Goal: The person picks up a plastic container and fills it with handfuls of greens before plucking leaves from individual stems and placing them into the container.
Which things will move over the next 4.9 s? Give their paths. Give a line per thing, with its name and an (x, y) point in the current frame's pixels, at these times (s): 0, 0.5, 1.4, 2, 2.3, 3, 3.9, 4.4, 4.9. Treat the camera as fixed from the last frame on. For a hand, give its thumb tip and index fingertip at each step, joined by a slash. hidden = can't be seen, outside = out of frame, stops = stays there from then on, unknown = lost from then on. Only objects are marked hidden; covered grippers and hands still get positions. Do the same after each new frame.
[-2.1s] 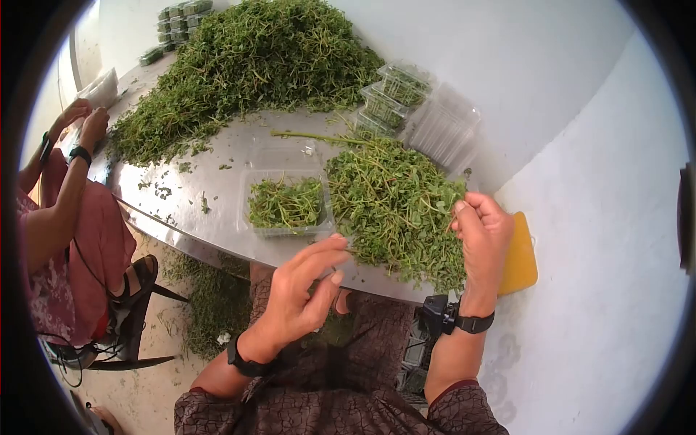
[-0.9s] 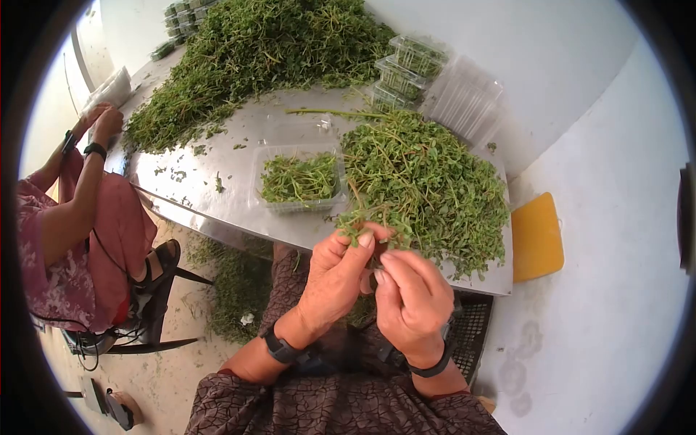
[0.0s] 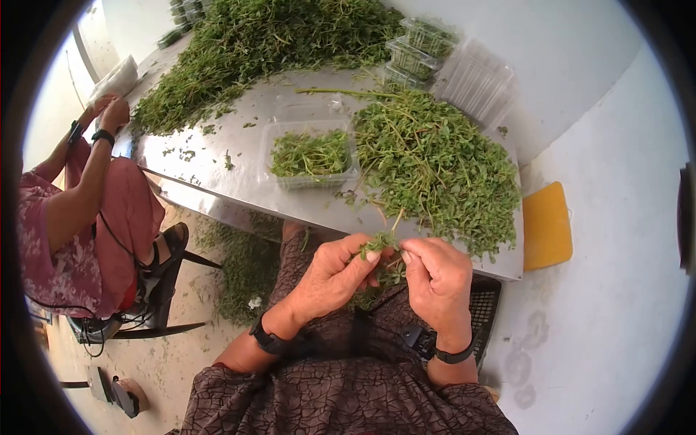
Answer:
leafy green sprig: (383, 246) (376, 256) (377, 267) (346, 251) (336, 229) (272, 134) (312, 139) (296, 133) hidden
left hand: (378, 252)/(391, 253) (383, 261)/(394, 250) (386, 273)/(401, 275) (359, 260)/(362, 262) (343, 245)/(340, 241) (269, 147)/(266, 136) (297, 158)/(305, 137) (286, 149)/(299, 117) (250, 158)/(264, 122)
right hand: (408, 253)/(406, 244) (397, 267)/(398, 259) (407, 274)/(406, 267) (374, 255)/(369, 243) (362, 241)/(352, 225) (350, 127)/(344, 103) (339, 134)/(322, 125) (327, 119)/(326, 111) (328, 146)/(320, 132)

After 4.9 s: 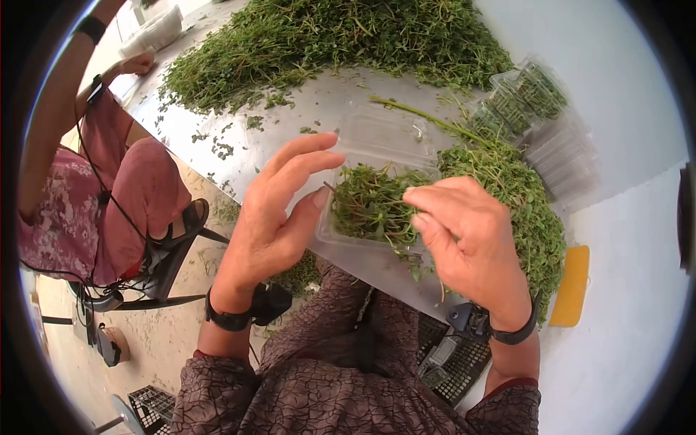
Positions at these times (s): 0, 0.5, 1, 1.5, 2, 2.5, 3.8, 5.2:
left hand: (313, 199)/(344, 159) (305, 226)/(321, 201) (332, 243)/(342, 223) (356, 241)/(363, 211) (361, 242)/(361, 217) (348, 243)/(355, 211) (403, 305)/(419, 297) (493, 303)/(495, 249)
right hand: (419, 218)/(416, 199) (377, 251)/(364, 219) (360, 258)/(367, 230) (387, 222)/(391, 185) (376, 218)/(390, 197) (463, 218)/(466, 188) (522, 269)/(523, 274) (510, 280)/(513, 277)

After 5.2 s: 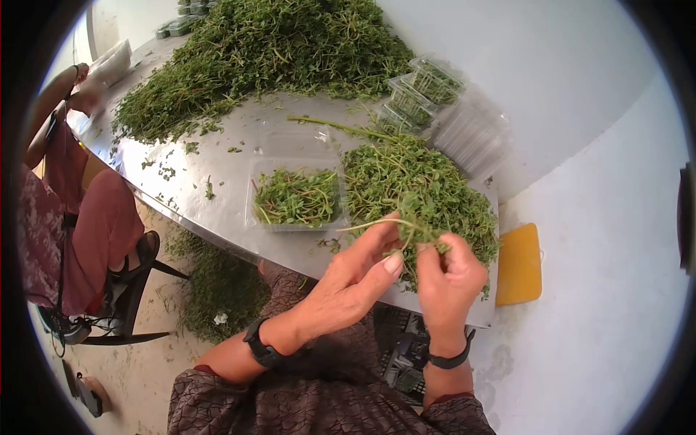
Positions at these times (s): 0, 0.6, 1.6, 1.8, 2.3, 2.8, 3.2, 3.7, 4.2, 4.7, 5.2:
long-stemmed green sprig: (411, 224) (376, 253) (367, 314) (372, 321) (350, 285) (297, 228) (278, 132) hidden hidden hidden hidden
left hand: (396, 256)/(397, 217) (378, 257)/(384, 260) (364, 314)/(359, 308) (360, 309)/(366, 305) (342, 267)/(348, 287) (299, 240)/(304, 254) (273, 147)/(271, 144) (291, 197)/(309, 146) (267, 197)/(293, 170) (247, 187)/(274, 162) (281, 232)/(286, 206)
right hand: (421, 243)/(424, 240) (384, 308)/(386, 283) (382, 308)/(378, 302) (411, 291)/(403, 285) (396, 279)/(378, 284) (393, 270)/(379, 266) (384, 280)/(373, 279) (384, 277)/(374, 275) (375, 273)/(368, 274) (367, 254)/(368, 240) (311, 239)/(310, 198)

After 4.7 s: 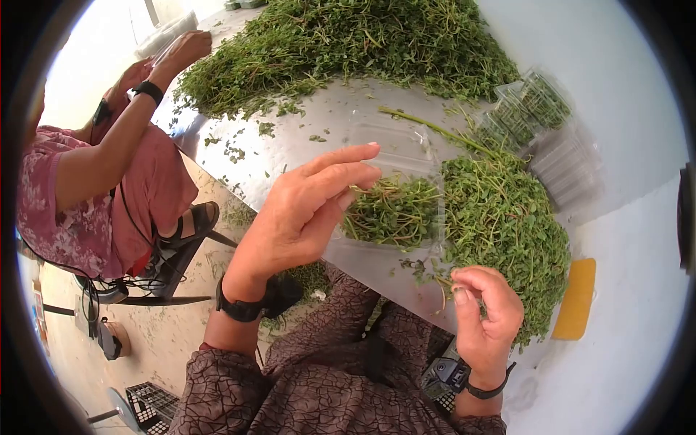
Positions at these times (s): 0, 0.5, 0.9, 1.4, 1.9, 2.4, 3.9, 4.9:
left hand: (335, 196)/(374, 173) (370, 255)/(379, 225) (385, 266)/(384, 231) (374, 244)/(378, 206) (379, 233)/(377, 198) (390, 261)/(398, 224) (384, 317)/(398, 313) (405, 324)/(419, 319)
right hand: (456, 291)/(460, 277) (407, 274)/(412, 223) (384, 231)/(399, 193) (424, 218)/(426, 186) (412, 222)/(423, 203) (424, 278)/(430, 235) (544, 256)/(547, 251) (567, 221)/(564, 228)

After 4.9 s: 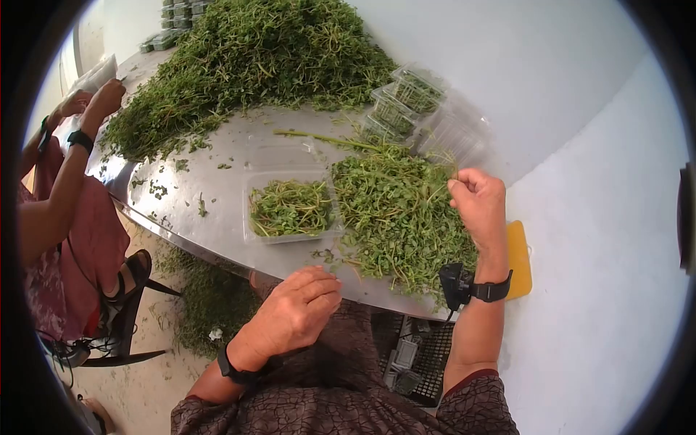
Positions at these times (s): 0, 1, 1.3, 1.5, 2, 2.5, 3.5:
small green sprig: (444, 170) (322, 254) (327, 271) (314, 304) (327, 314) (323, 320) hidden
left hand: (331, 307)/(340, 297) (339, 268)/(354, 254) (326, 288)/(335, 283) (327, 308)/(337, 305) (333, 326)/(330, 317) (337, 324)/(341, 323) (276, 219)/(292, 177)
right hand: (452, 181)/(452, 188) (336, 288)/(338, 279) (345, 311)/(331, 282) (339, 313)/(325, 292) (355, 323)/(346, 310) (371, 306)/(366, 300) (401, 268)/(404, 250)

